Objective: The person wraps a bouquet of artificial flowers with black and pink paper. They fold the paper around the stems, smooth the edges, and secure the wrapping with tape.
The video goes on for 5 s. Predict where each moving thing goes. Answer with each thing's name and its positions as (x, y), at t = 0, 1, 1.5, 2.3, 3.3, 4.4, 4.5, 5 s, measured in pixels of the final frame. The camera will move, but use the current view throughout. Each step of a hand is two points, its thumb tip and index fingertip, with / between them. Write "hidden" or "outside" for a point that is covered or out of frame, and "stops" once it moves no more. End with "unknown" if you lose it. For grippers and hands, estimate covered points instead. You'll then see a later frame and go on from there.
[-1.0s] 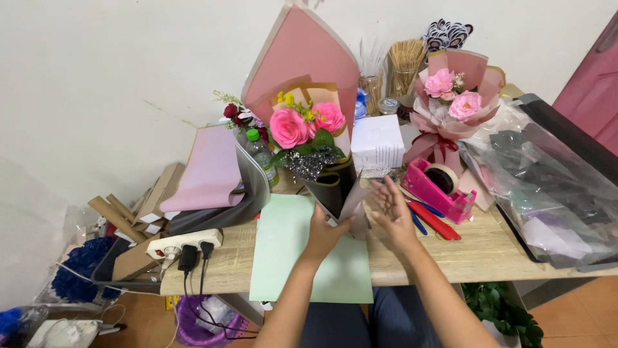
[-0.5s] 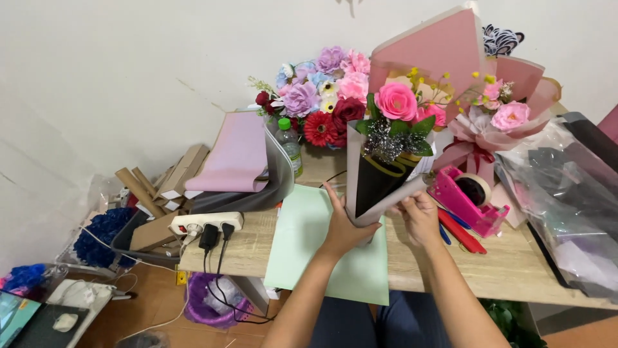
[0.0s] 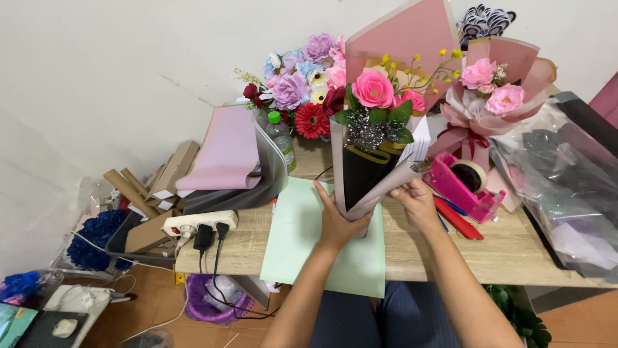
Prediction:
pink rose bouquet in black and pink paper: (375, 140) (355, 141) (346, 154) (378, 159) (374, 164) (364, 196) (362, 193) (359, 191)
left hand: (372, 217)/(314, 182) (379, 216)/(323, 180) (384, 214)/(315, 194) (376, 218)/(316, 194) (385, 245)/(324, 217) (366, 251)/(364, 236) (371, 251)/(366, 232) (369, 248)/(369, 230)
right hand: (390, 190)/(396, 180) (370, 226)/(369, 191) (374, 237)/(379, 201) (398, 202)/(400, 196) (391, 228)/(400, 207) (390, 245)/(385, 231) (383, 243)/(378, 229) (393, 244)/(388, 225)

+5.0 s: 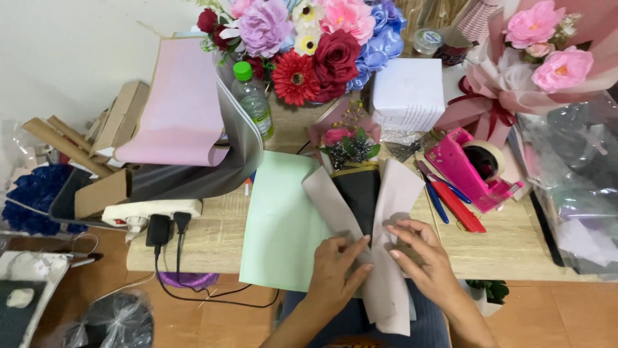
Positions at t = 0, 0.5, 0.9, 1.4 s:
left hand: (368, 264)/(367, 238) (312, 218)/(313, 210) (317, 219)/(319, 214) (319, 222)/(321, 218)
right hand: (394, 253)/(390, 229) (457, 226)/(455, 222) stops

